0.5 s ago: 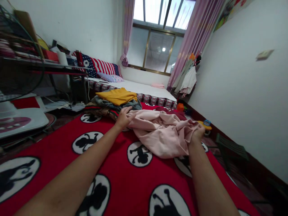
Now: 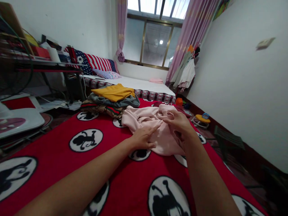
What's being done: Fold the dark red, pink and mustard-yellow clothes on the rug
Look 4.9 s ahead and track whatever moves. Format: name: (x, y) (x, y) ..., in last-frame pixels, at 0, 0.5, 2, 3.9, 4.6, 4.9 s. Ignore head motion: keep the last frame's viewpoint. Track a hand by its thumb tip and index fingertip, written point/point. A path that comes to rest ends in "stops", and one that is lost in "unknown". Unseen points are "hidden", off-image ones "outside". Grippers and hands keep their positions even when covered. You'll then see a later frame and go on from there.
light pink sweatshirt: (155, 128) (160, 136) (144, 144) (136, 154) (134, 156) (132, 156)
left hand: (154, 143)/(160, 123) (133, 123)/(137, 121) (144, 110)/(144, 106) (90, 185)/(96, 178) (117, 121)/(116, 113) (103, 108)/(102, 100)

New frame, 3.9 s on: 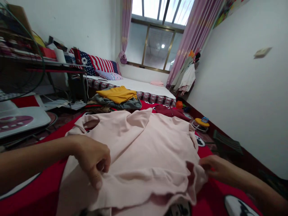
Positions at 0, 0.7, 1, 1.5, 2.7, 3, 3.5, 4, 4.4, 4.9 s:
light pink sweatshirt: (140, 153) (136, 156) (134, 155) (134, 152) (142, 152) (143, 150) (142, 147) (142, 147) (139, 147) (137, 143)
left hand: (99, 179)/(104, 173) (121, 121)/(119, 113) (109, 108)/(108, 101) (130, 119)/(129, 118) (148, 132)/(147, 125) (148, 132)/(147, 125) (148, 132)/(147, 125) (148, 132)/(147, 126) (149, 132)/(147, 125) (125, 114)/(123, 103)

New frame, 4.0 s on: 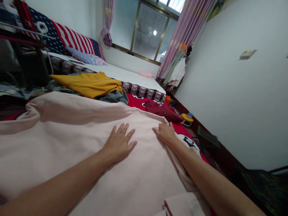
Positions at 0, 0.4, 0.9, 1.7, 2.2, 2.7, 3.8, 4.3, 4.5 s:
light pink sweatshirt: (126, 165) (121, 164) (118, 162) (140, 153) (137, 157) (131, 157) (131, 157) (133, 156) (126, 162)
left hand: (135, 141)/(134, 130) (136, 141)/(134, 130) (100, 115)/(96, 99) (130, 102)/(130, 91) (127, 132)/(127, 123) (126, 136)/(125, 126) (44, 199)/(54, 188) outside outside
right hand: (153, 129)/(158, 127) (153, 119)/(156, 115) (151, 121)/(154, 120) (174, 110)/(181, 103) (160, 132)/(162, 128) (152, 139)/(151, 130) (150, 139)/(148, 137) stops

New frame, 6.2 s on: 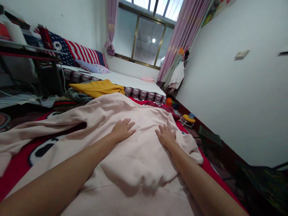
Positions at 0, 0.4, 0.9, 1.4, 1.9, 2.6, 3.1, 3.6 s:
light pink sweatshirt: (137, 147) (137, 147) (137, 147) (130, 146) (142, 145) (146, 154) (152, 157) (148, 150)
left hand: (135, 130)/(134, 123) (137, 130)/(135, 122) (135, 129)/(134, 123) (68, 128)/(68, 116) (107, 60)/(98, 56) (91, 164)/(88, 150) (125, 194)/(124, 181) (127, 131)/(131, 125)
right hand: (157, 130)/(160, 125) (150, 126)/(152, 121) (140, 132)/(141, 126) (140, 131)/(139, 127) (113, 153)/(102, 153) (138, 131)/(135, 122) (140, 127)/(136, 124) (150, 128)/(148, 123)

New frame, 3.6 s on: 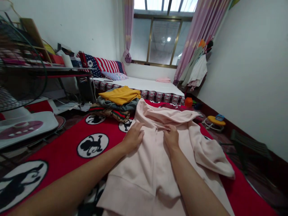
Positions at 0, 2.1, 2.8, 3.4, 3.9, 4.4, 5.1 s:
light pink sweatshirt: (164, 153) (153, 140) (158, 152) (158, 152) (164, 157) (164, 147) (164, 147)
left hand: (144, 133)/(147, 127) (136, 132)/(137, 123) (133, 130)/(136, 125) (147, 139)/(147, 130) (149, 148)/(149, 133) (146, 139)/(148, 138) (147, 140)/(150, 134)
right hand: (166, 130)/(164, 126) (142, 109)/(144, 101) (151, 168)/(139, 163) (169, 204)/(168, 192) (175, 210)/(169, 215) (151, 161)/(150, 160) (174, 126)/(169, 119)

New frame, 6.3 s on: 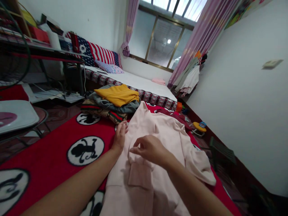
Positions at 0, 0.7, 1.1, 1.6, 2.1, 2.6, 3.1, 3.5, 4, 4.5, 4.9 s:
light pink sweatshirt: (160, 156) (160, 154) (161, 154) (162, 153) (158, 155) (160, 155) (158, 157) (159, 157) (161, 158) (160, 162) (160, 162)
left hand: (124, 124)/(127, 122) (133, 129)/(134, 126) (132, 128)/(134, 126) (132, 126)/(133, 125) (137, 124)/(138, 118) (152, 113)/(151, 108) (143, 108)/(143, 104) (146, 134)/(149, 129) (152, 157)/(155, 159) (149, 143)/(150, 133) (149, 142)/(149, 133)
right hand: (131, 148)/(135, 149) (137, 158)/(135, 158) (129, 175)/(133, 162) (127, 176)/(129, 169) (159, 138)/(156, 131) (156, 141)/(151, 131) unknown

